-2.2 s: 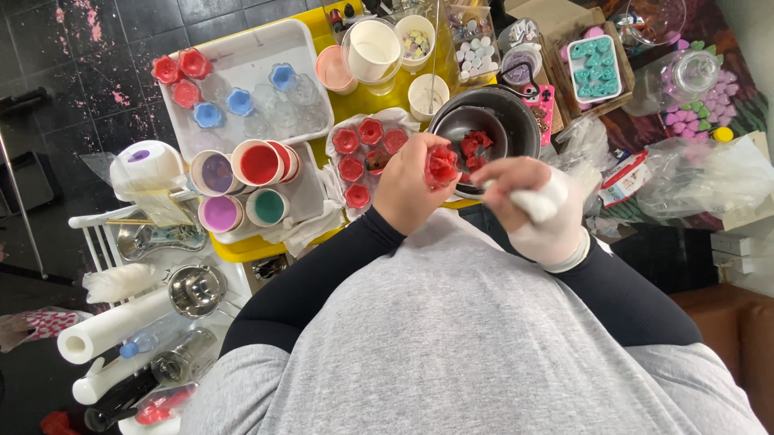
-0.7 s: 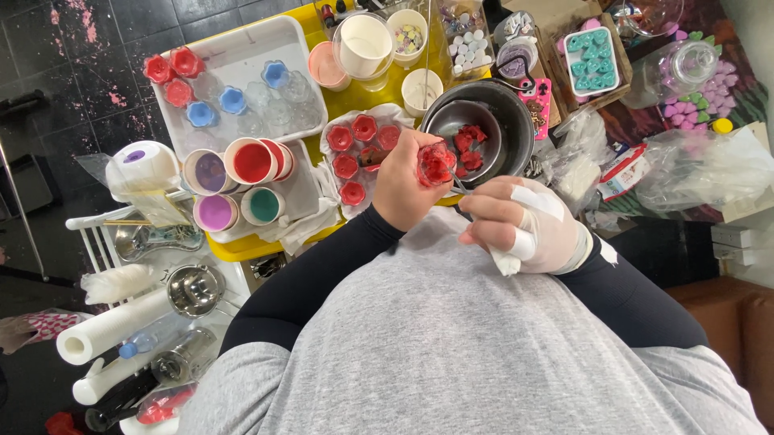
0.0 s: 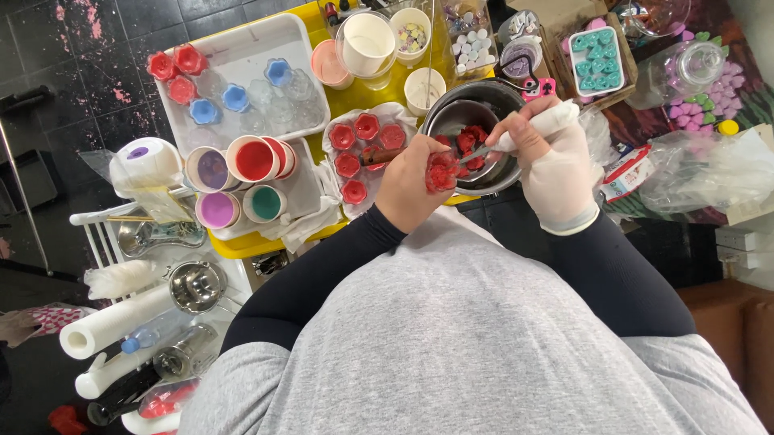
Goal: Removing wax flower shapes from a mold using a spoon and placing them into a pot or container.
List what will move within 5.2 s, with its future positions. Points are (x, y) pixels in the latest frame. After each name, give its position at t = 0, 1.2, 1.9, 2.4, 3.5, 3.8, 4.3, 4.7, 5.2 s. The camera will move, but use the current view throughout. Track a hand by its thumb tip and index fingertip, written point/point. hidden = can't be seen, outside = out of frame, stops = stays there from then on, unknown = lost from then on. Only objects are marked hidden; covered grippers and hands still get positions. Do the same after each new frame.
clear flower-shaped glass mold with red wax: (441, 172) (384, 141) (382, 135) (387, 136) (392, 136) (405, 137) (387, 134) (396, 138) (399, 136)
metal spoon with white-wrapped handle: (505, 141) (467, 192) (501, 159) (524, 139) (529, 121) (537, 119) (518, 153) (506, 139) (529, 111)
left hand: (452, 184)/(442, 149) (414, 145)/(376, 125) (400, 139)/(374, 117) (403, 147)/(378, 118) (403, 145)/(384, 116) (434, 140)/(398, 113) (410, 137)/(378, 117) (406, 145)/(389, 117) (414, 142)/(391, 115)
right hand: (517, 119)/(517, 122) (478, 225)/(474, 219) (496, 160)/(510, 154) (521, 137)/(533, 151) (543, 105)/(551, 111) (579, 96)/(579, 99) (520, 159)/(532, 145) (503, 147)/(507, 124) (537, 99)/(558, 90)

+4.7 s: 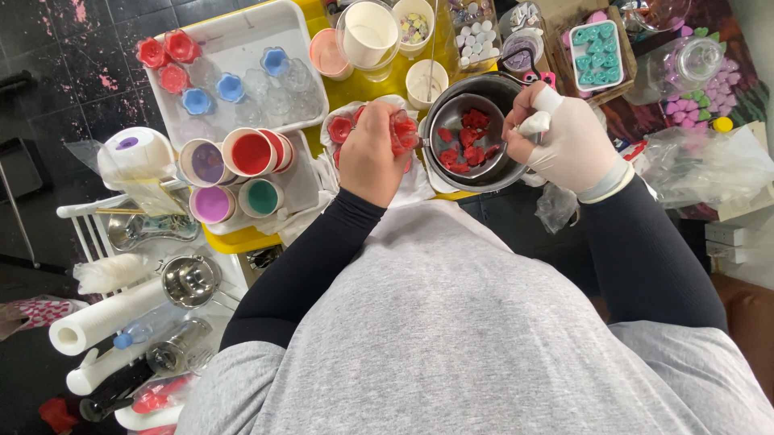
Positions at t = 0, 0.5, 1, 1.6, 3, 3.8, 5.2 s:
metal spoon with white-wrapped handle: (514, 135) (538, 107) (554, 141) (566, 140) (574, 127) (555, 144) (550, 134)
right hand: (511, 143)/(515, 119) (547, 95)/(569, 86) (569, 153)/(599, 146) (589, 148)/(615, 143) (622, 103)/(622, 103) (535, 138)/(568, 143) (549, 109)/(564, 124)

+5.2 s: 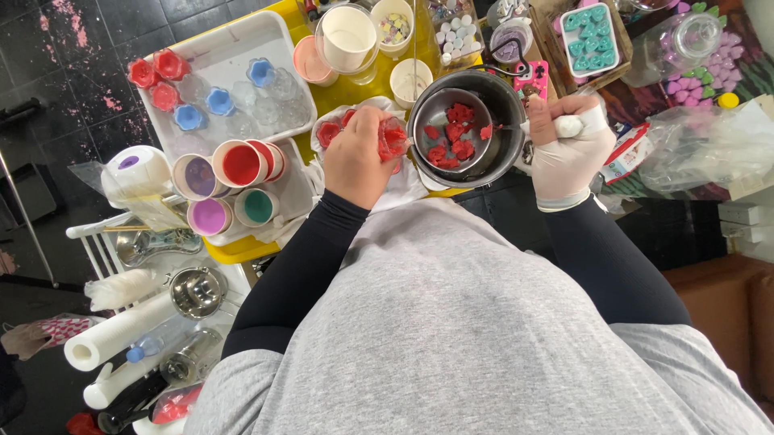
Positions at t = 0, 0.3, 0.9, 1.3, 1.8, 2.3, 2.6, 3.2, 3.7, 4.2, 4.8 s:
clear flower-shaped glass mold with red wax: (391, 138) (392, 137) (399, 146) (395, 152) (396, 153) (401, 156) (428, 167) stops
metal spoon with white-wrapped handle: (537, 127) (576, 134) (576, 135) (551, 165) (550, 172) (617, 130) (571, 183) (483, 214) (483, 215) (513, 200) (498, 203)
left hand: (406, 145)/(386, 119) (411, 144)/(386, 118) (416, 148)/(392, 123) (413, 156)/(388, 130) (415, 156)/(390, 132) (429, 159)/(396, 132) (459, 180)/(426, 129) (448, 180)/(434, 142) (451, 181)/(441, 136) (453, 191)/(442, 136) (431, 168)/(437, 138)
right hand: (534, 101)/(551, 116) (608, 107)/(616, 124) (604, 119)/(619, 123) (542, 165)/(560, 170) (546, 171)/(563, 178) (708, 130)/(668, 134) (683, 212)/(640, 182) (480, 272)/(500, 251) (485, 272)/(505, 254) (544, 240)/(554, 220) (512, 243)/(530, 223)

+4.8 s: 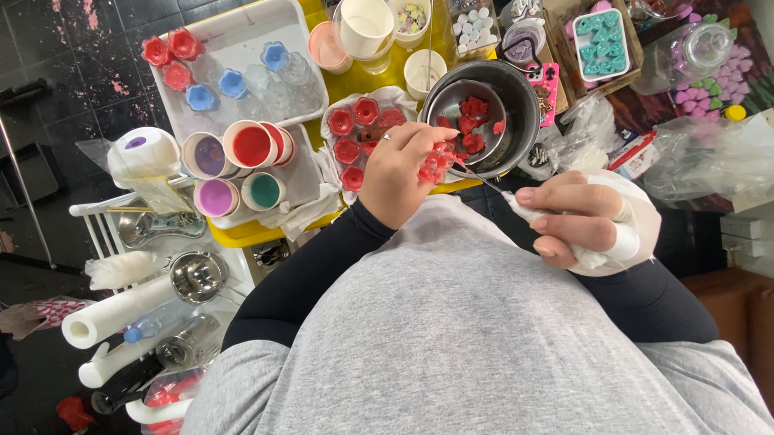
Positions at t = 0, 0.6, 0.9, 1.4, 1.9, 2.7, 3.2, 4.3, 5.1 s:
clear flower-shaped glass mold with red wax: (437, 161) (437, 161) (439, 166) (438, 172) (436, 193) (438, 164) (440, 173) (435, 168) (436, 186)
metal spoon with white-wrapped handle: (512, 199) (516, 206) (500, 207) (490, 210) (501, 188) (496, 208) (487, 211) (489, 214) (503, 192)
left hand: (443, 163)/(451, 133) (466, 178)/(457, 138) (466, 185)/(461, 149) (461, 190)/(456, 159) (449, 211)/(456, 180) (460, 181)/(444, 144) (452, 193)/(446, 154) (453, 188)/(444, 142) (449, 189)/(441, 158)
right hand: (524, 240)/(544, 221) (522, 258)/(544, 234) (498, 251)/(521, 240) (487, 249)/(507, 240) (512, 188)/(524, 193) (493, 249)/(516, 241) (479, 254)/(503, 246) (489, 259)/(509, 244) (517, 189)/(526, 195)

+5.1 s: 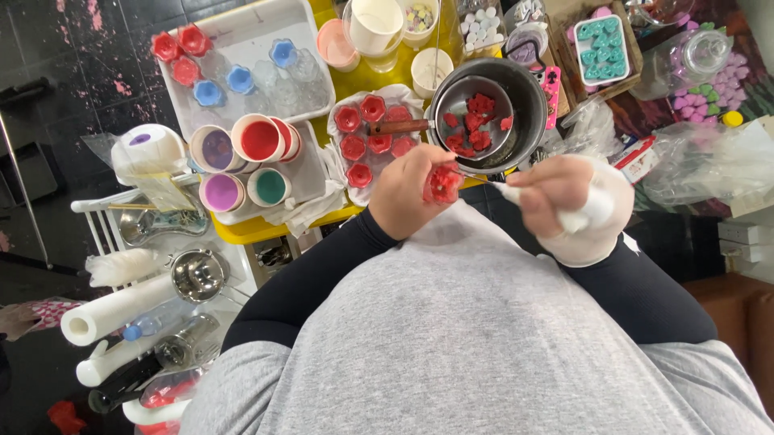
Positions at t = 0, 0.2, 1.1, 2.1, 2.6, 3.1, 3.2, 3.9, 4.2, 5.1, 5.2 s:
clear flower-shaped glass mold with red wax: (441, 185) (444, 191) (447, 171) (442, 170) (450, 143) (427, 110) (413, 112) (406, 127) stops
metal spoon with white-wrapped handle: (509, 191) (513, 176) (496, 208) (512, 182) (518, 149) (553, 154) (539, 168) (520, 175) (513, 177) (543, 162) (549, 163)
left hand: (454, 189)/(447, 157) (459, 195)/(451, 165) (463, 184)/(446, 148) (455, 177)/(442, 147) (446, 143)/(449, 118) (432, 102)/(423, 84) (422, 113)/(410, 86) (416, 136)/(400, 109) (422, 135)/(401, 108) (417, 139)/(402, 108) (415, 139)/(401, 109)
right hand: (523, 188)/(532, 194) (541, 151)/(545, 177) (487, 249)/(510, 239) (523, 178)/(535, 185) (568, 117)/(553, 134) (604, 147)/(595, 152) (555, 179)/(558, 177) (517, 202)/(525, 194) (521, 214)/(515, 204) (557, 179)/(568, 177) (568, 179)/(578, 176)

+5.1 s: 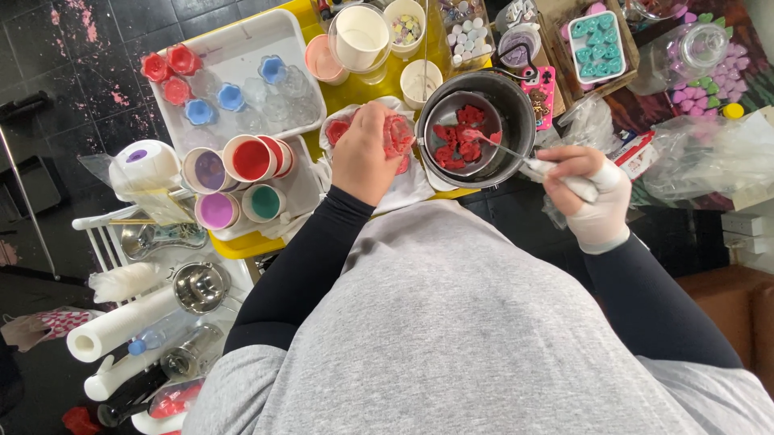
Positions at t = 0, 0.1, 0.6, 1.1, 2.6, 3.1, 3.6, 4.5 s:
clear flower-shaped glass mold with red wax: (397, 134) (397, 135) (395, 135) (396, 135) (398, 132) (402, 131) (403, 133) (406, 157)
metal spoon with white-wrapped handle: (532, 163) (538, 164) (532, 175) (531, 176) (523, 195) (531, 196) (543, 197) (545, 124)
left hand: (406, 144)/(389, 114) (404, 145)/(388, 115) (406, 146)/(387, 116) (404, 145)/(387, 117) (404, 146)/(389, 114) (409, 143)/(392, 111) (413, 143)/(395, 113) (424, 154)/(401, 133)
right hand: (547, 180)/(557, 178) (557, 180)/(567, 176) (550, 193)/(561, 192) (545, 202)/(562, 200) (538, 227)/(534, 220) (546, 230)/(542, 221) (558, 231)/(558, 225) (604, 105)/(584, 118)

